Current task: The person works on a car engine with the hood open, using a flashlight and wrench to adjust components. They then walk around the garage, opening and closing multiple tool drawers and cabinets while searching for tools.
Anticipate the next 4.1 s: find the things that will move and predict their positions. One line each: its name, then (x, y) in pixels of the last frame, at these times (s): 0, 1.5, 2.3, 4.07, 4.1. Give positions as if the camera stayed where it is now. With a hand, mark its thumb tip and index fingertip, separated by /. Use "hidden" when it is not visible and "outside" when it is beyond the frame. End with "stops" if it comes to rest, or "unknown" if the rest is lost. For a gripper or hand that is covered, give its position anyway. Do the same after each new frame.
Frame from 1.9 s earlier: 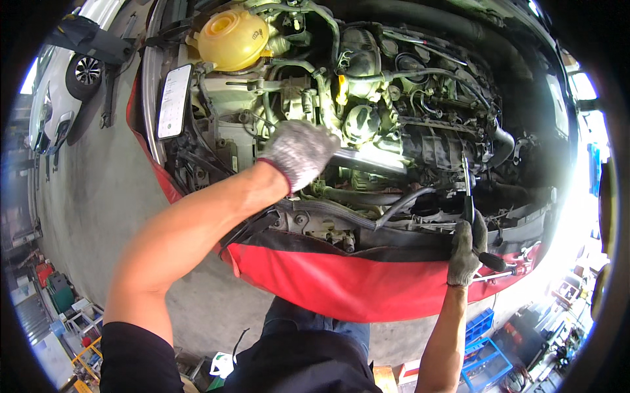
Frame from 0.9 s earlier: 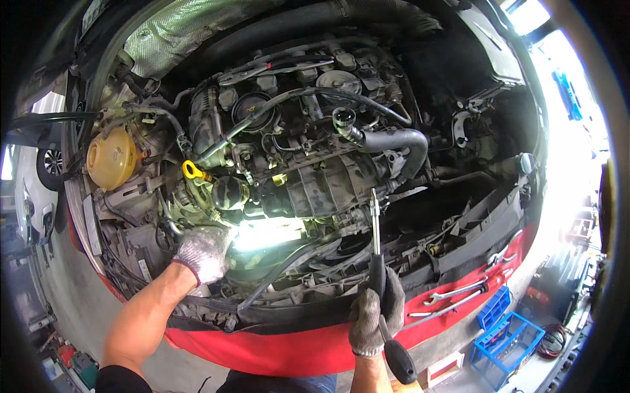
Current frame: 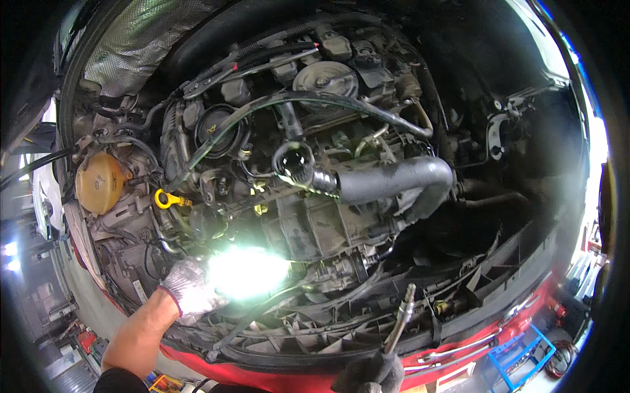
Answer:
black LED bar work light: (246, 273) (257, 252) (252, 260) (362, 278) (362, 278)
socket extension driver with black grip: (394, 336) (415, 297) (389, 322) (502, 250) (506, 247)
ratchet wrench with black handle: hidden (456, 385) outside hidden hidden
left hand: (226, 299)/(224, 267) (235, 254)/(242, 247) (215, 271)/(219, 250) (330, 318)/(327, 317) (330, 317)/(327, 315)
right hand: (378, 386)/(365, 372) (416, 327)/(412, 312) (381, 364)/(388, 336) (505, 304)/(471, 289) (508, 301)/(475, 287)

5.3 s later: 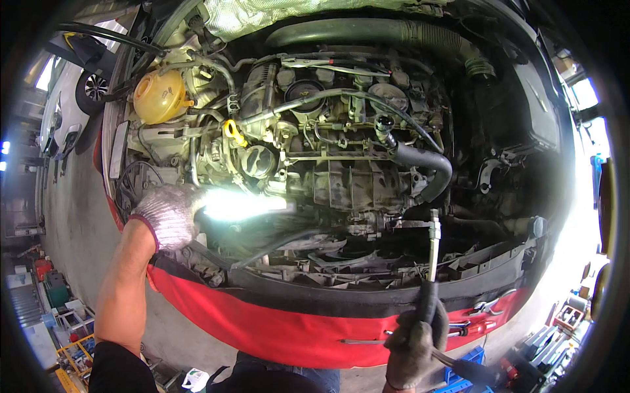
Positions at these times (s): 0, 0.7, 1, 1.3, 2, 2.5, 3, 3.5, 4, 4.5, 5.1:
black LED bar work light: (241, 205) (270, 208) (261, 203) (253, 186) (260, 195) (259, 199) (263, 113) (282, 95) (335, 124) (369, 136) (372, 133)
socket extension driver with black grip: (431, 277) (395, 254) (406, 256) (418, 244) (419, 230) (420, 233) (420, 234) (412, 234) (411, 240) (400, 251) (419, 251)
ratchet wrench with black handle: (463, 368) (417, 330) (417, 304) (423, 314) (449, 327) (451, 325) (446, 330) (437, 332) (435, 337) (428, 347) hidden
left hand: (196, 223)/(208, 197) (238, 200)/(245, 186) (231, 186)/(242, 168) (224, 162)/(235, 151) (242, 152)/(251, 145) (243, 161)/(247, 158) (206, 117)/(213, 96) (240, 121)/(237, 86) (285, 144)/(291, 103) (330, 157)/(337, 117) (297, 237)/(301, 232)
right hand: (428, 322)/(429, 296) (391, 290)/(403, 270) (403, 283)/(388, 283) (410, 282)/(415, 262) (414, 269)/(422, 251) (419, 266)/(416, 257) (410, 274)/(423, 255) (404, 274)/(416, 255) (403, 280)/(414, 262) (394, 291)/(406, 269) (440, 280)/(402, 286)

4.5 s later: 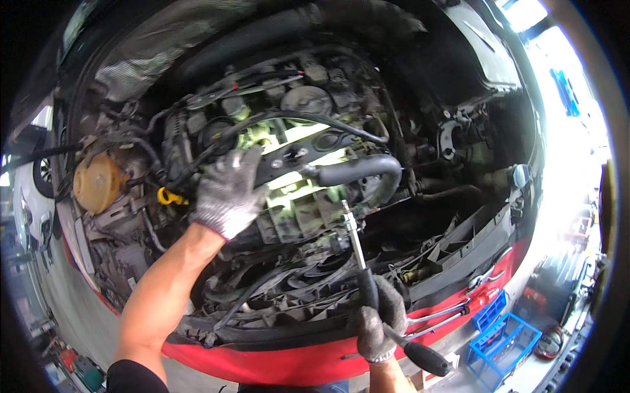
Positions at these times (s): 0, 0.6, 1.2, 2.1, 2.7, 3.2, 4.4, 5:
black LED bar work light: (293, 155) (274, 170) stops
socket extension driver with black grip: (362, 267) (380, 265) (411, 260) (458, 278) (464, 284) (401, 275) (325, 261) (321, 262)
ratchet wrench with black handle: (418, 353) hidden hidden hidden hidden hidden (346, 222) (341, 221)
left hand: (261, 193)/(253, 150) (263, 278)/(266, 271) (258, 275)/(259, 275) (252, 251)/(252, 249) (270, 248)/(268, 244) (277, 254)/(274, 253) (293, 245)/(292, 241) (285, 250)/(285, 242)
right hand: (366, 311)/(376, 281) (403, 302)/(372, 305) (405, 304)/(390, 306) (431, 307)/(452, 291) (446, 321)/(455, 298) (418, 318)/(417, 303) (340, 266)/(351, 264) (331, 268)/(343, 269)

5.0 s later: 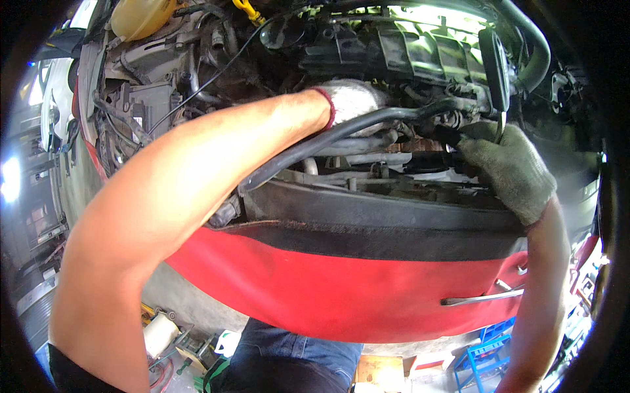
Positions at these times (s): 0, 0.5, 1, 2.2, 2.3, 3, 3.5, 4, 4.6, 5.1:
socket extension driver with black grip: (448, 136) (461, 130) (421, 150) hidden hidden hidden hidden hidden hidden (461, 143)
ratchet wrench with black handle: (495, 79) (509, 88) (489, 141) (499, 163) (495, 164) (446, 172) (449, 164) (389, 215) (387, 193) (463, 181)
left hand: (380, 123)/(377, 118) (390, 139)/(384, 126) (401, 136)/(374, 129) (415, 111)/(396, 129) (413, 112)/(396, 129) (347, 145)/(352, 132) (339, 145)/(351, 134) (315, 145)/(329, 129) (302, 164)/(310, 160) (361, 122)/(354, 126)
right hand: (467, 144)/(472, 159) (465, 136)/(451, 132) (422, 150)/(424, 155) (433, 159)/(431, 157) (427, 162)/(428, 163) (426, 174)/(425, 185) (421, 195)/(434, 207) (420, 177)/(415, 191) (423, 173)/(420, 190) (477, 176)/(475, 174)

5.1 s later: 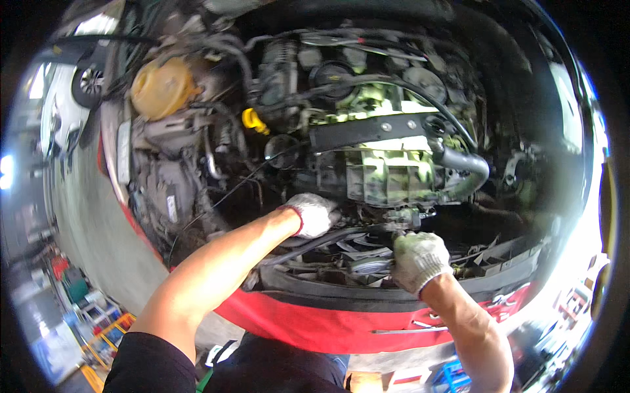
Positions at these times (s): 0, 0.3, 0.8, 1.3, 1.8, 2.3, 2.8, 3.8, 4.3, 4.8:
socket extension driver with black grip: (399, 237) (417, 245) (335, 351) (263, 326) (271, 377) (415, 366) (409, 315) (387, 308) (374, 307) (479, 275)
ratchet wrench with black handle: (385, 271) (413, 270) outside (323, 361) outside (421, 392) (539, 284) hidden hidden hidden
left hand: (335, 215)/(331, 212) (325, 242)/(327, 218) (309, 336)/(335, 323) (242, 313)/(273, 327) (251, 326)/(277, 353) (430, 352)/(424, 340) (417, 322)/(412, 309) (402, 301)/(382, 309) (396, 313)/(399, 315) (405, 224)/(399, 203)
right hand: (404, 260)/(405, 256) (424, 272)/(424, 252) (345, 384)/(348, 358) (280, 355)/(277, 338) outside outside/(420, 389) (538, 284)/(533, 288) (534, 297)/(536, 290) (422, 324)/(423, 301) (470, 283)/(468, 278)

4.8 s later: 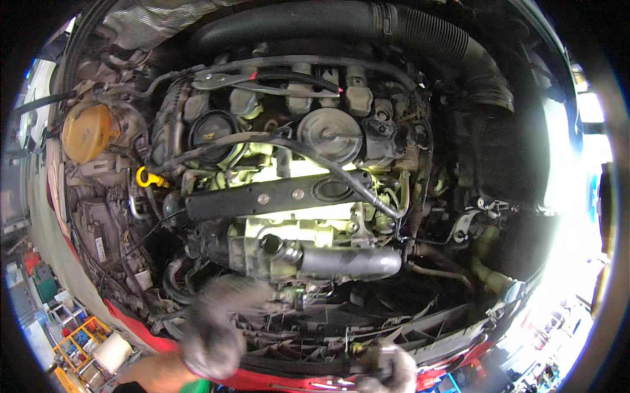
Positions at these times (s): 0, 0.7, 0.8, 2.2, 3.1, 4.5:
black LED bar work light: (279, 196) (260, 197) (252, 198) (316, 300) (370, 279) hidden
socket extension driver with black grip: (382, 359) (465, 337) (471, 338) (478, 342) (476, 349) (489, 324)
left hand: (256, 320)/(257, 295) (203, 230)/(200, 188) (194, 231)/(189, 191) (280, 324)/(288, 270) (338, 300)/(347, 282) (322, 307)/(324, 292)
right hand: (366, 367)/(369, 358) (436, 344)/(446, 329) (437, 343)/(449, 325) (447, 350)/(450, 330) (440, 346)/(444, 338) (462, 331)/(468, 315)

